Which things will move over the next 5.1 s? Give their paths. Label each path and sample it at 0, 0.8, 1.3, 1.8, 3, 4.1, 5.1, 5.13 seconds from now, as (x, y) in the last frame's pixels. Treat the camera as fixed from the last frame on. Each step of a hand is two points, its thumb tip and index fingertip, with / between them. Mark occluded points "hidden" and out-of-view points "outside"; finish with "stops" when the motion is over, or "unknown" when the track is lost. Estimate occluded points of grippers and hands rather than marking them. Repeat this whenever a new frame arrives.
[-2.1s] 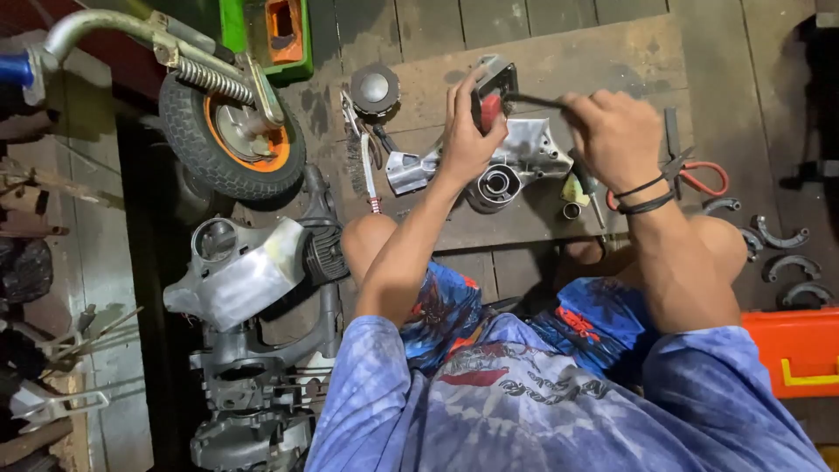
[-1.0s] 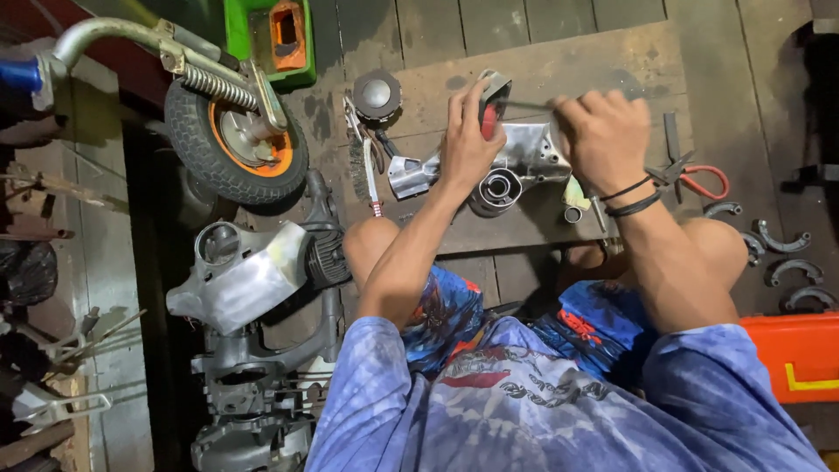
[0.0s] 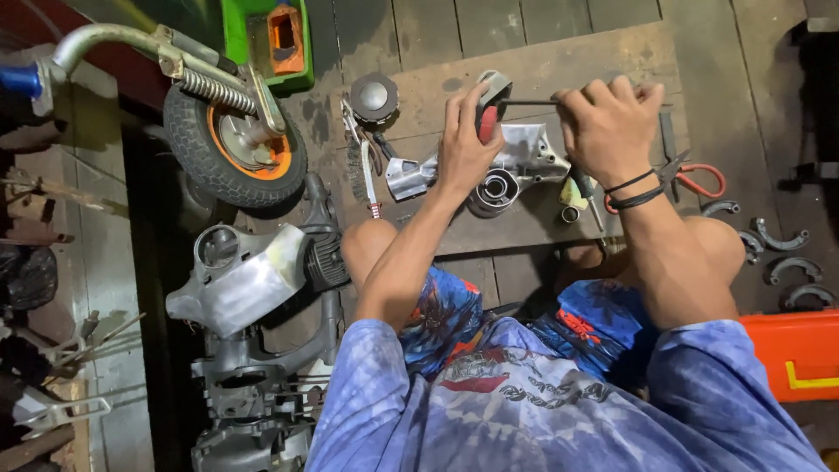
small metal housing with red part: (490, 104) (489, 105) (478, 104) (465, 100) (468, 99) (474, 95) (458, 106) (454, 103)
flat black brush: (543, 102) (542, 104) (548, 97) (519, 130) (529, 123) (553, 101) (523, 123) (522, 126)
left hand: (494, 131)/(485, 84) (493, 131)/(483, 85) (485, 123)/(458, 82) (462, 107)/(438, 86) (472, 111)/(444, 85) (480, 116)/(452, 76) (461, 128)/(441, 81) (456, 126)/(436, 79)
right hand: (565, 98)/(565, 93) (560, 111)/(558, 102) (564, 112)/(565, 104) (541, 137)/(537, 124) (548, 133)/(547, 119) (574, 119)/(577, 111) (541, 144)/(533, 126) (544, 146)/(537, 129)

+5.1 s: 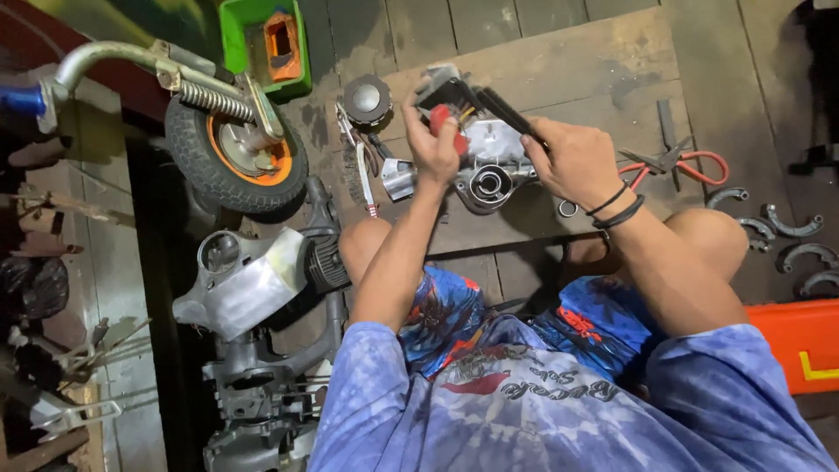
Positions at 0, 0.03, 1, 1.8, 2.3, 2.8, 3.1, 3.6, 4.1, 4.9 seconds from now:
small metal housing with red part: (447, 104) (443, 101) (457, 120) (449, 106) (457, 111) (475, 132) (475, 133) (475, 128) (483, 121) (477, 119)
flat black brush: (511, 118) (511, 121) (516, 108) (512, 112) (551, 78) (553, 97) (550, 98) (559, 87) (537, 97) (546, 76)
left hand: (451, 126)/(428, 80) (446, 124)/(423, 79) (447, 131)/(447, 79) (438, 114)/(429, 71) (449, 127)/(445, 80) (463, 149)/(473, 101) (462, 151)/(474, 102) (465, 145)/(475, 100) (475, 142)/(465, 82) (475, 135)/(460, 81)
right hand: (531, 138)/(522, 120) (534, 140)/(527, 122) (537, 133)/(537, 140) (542, 120)/(529, 107) (577, 93)/(576, 80) (578, 104)/(568, 87) (584, 99)/(566, 90) (589, 81)/(580, 74) (562, 100)/(563, 89) (572, 89)/(577, 83)

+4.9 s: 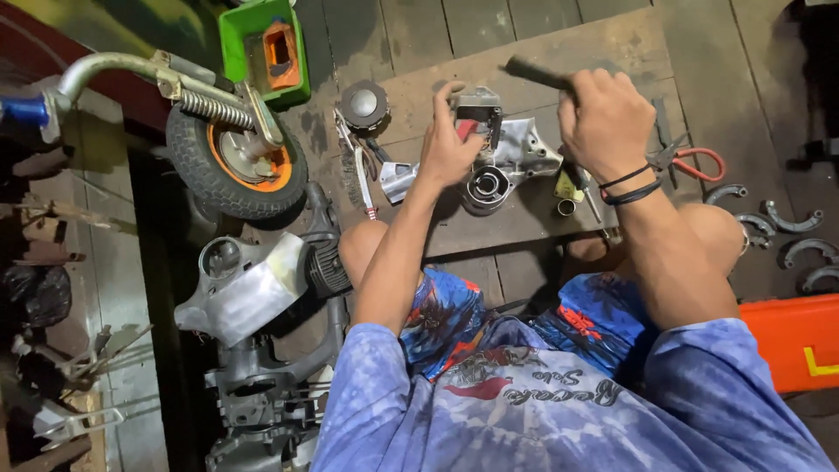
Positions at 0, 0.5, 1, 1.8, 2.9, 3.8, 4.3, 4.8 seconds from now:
small metal housing with red part: (476, 121) (480, 126) (514, 94) (507, 100) (507, 106) (467, 93) (461, 88) (452, 88)
flat black brush: (544, 77) (517, 101) (574, 59) (555, 63) (551, 65) (517, 90) (518, 84) (513, 96)
left hand: (474, 136)/(459, 83) (474, 141)/(469, 92) (494, 135)/(478, 102) (485, 128)/(474, 115) (525, 165)/(503, 98) (484, 128)/(476, 86) (482, 123)/(468, 83) (474, 116)/(458, 76)
right hand: (570, 90)/(575, 84) (510, 137)/(504, 131) (541, 102)/(532, 99) (530, 109)/(527, 108) (530, 108)/(525, 115) (543, 107)/(546, 108) (543, 98)/(551, 97) (539, 114)/(541, 96)

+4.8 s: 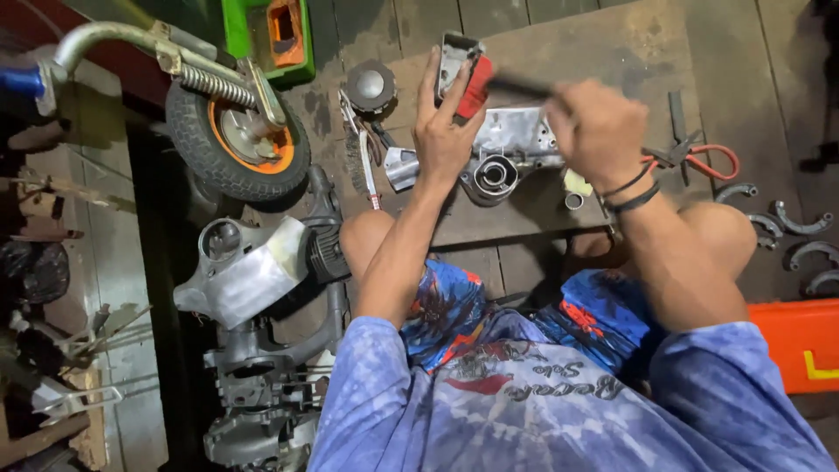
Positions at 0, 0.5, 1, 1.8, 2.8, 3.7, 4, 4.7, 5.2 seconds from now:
small metal housing with red part: (463, 76) (465, 76) (480, 80) (498, 99) (507, 107) (505, 104) stops
flat black brush: (527, 87) (543, 71) (511, 111) (535, 79) (544, 82) (549, 82) (540, 83) (535, 93) (543, 83)
left hand: (484, 107)/(470, 64) (485, 107)/(473, 66) (499, 119)/(490, 75) (510, 137)/(512, 94) (504, 150)/(519, 107) (510, 143)/(517, 103) (500, 144)/(514, 99) (497, 142)/(506, 97) (507, 141)/(507, 95)
right hand: (553, 106)/(556, 88) (570, 82)/(574, 75) (536, 116)/(542, 109) (569, 91)/(563, 80) (583, 76)/(579, 71) (593, 85)/(583, 74) (578, 94)/(572, 80) (569, 102)/(566, 95) (574, 95)/(572, 85)

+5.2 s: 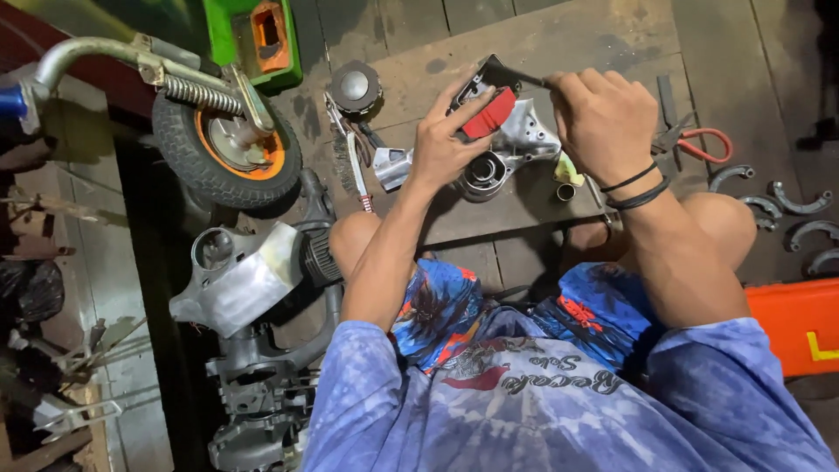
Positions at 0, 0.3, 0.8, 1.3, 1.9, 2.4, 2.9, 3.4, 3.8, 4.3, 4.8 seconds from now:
small metal housing with red part: (486, 98) (489, 100) (485, 94) (485, 90) (487, 92) (486, 90) (484, 93) (495, 103) (500, 111) (504, 127) (457, 99)
flat black brush: (527, 79) (532, 82) (529, 86) (525, 92) (536, 79) (537, 79) (587, 40) (549, 42) (536, 45) (528, 52) (513, 68)
left hand: (496, 138)/(492, 92) (493, 137)/(499, 95) (491, 131)/(496, 91) (489, 134)/(494, 92) (491, 131)/(499, 96) (490, 132)/(498, 95) (496, 134)/(482, 90) (503, 132)/(483, 100) (481, 118)/(460, 83) (494, 138)/(496, 91) (459, 111)/(441, 71)
right hand: (558, 89)/(556, 78) (563, 98)/(567, 91) (563, 103)/(561, 92) (558, 111)/(557, 99) (570, 95)/(565, 80) (569, 98)/(566, 82) (560, 96)/(560, 74) (538, 95)/(530, 78) (536, 101)/(524, 82) (537, 103)/(524, 87) (540, 106)/(545, 82)

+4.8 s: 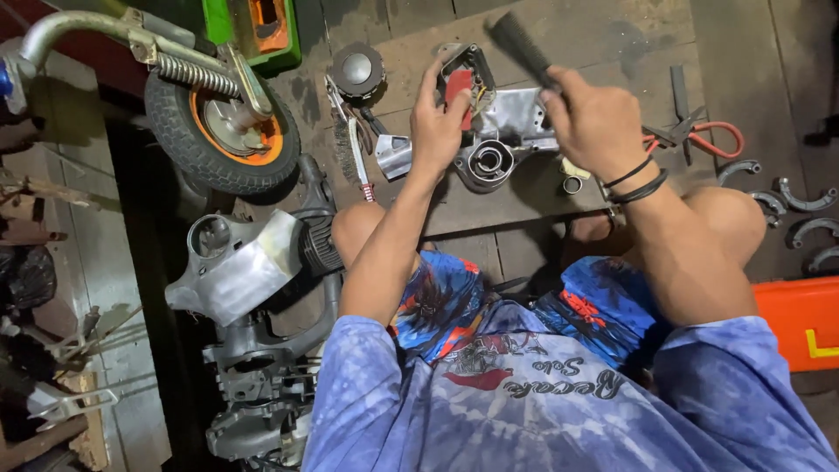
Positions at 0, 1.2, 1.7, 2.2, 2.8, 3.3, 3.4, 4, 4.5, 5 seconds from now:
small metal housing with red part: (463, 85) (467, 65) (449, 68) (450, 59) (442, 58) (445, 59) (445, 54) (445, 59) stops
flat black brush: (523, 52) (505, 73) (519, 62) (508, 70) (507, 68) (492, 90) (507, 68) (498, 80) (501, 83) (506, 76)
left hand: (464, 98)/(446, 54) (475, 89)/(457, 42) (447, 85)/(425, 43) (461, 87)/(435, 46) (450, 83)/(417, 43) (453, 86)/(423, 47) (456, 85)/(426, 44) (457, 90)/(430, 51) stops
right hand: (550, 94)/(556, 69) (531, 106)/(534, 78) (548, 98)/(554, 80) (534, 112)/(536, 90) (533, 107)/(543, 90) (523, 125)/(525, 113) (535, 105)/(544, 91) (522, 123)/(516, 113) (521, 124)/(523, 109) (528, 119)/(526, 108)

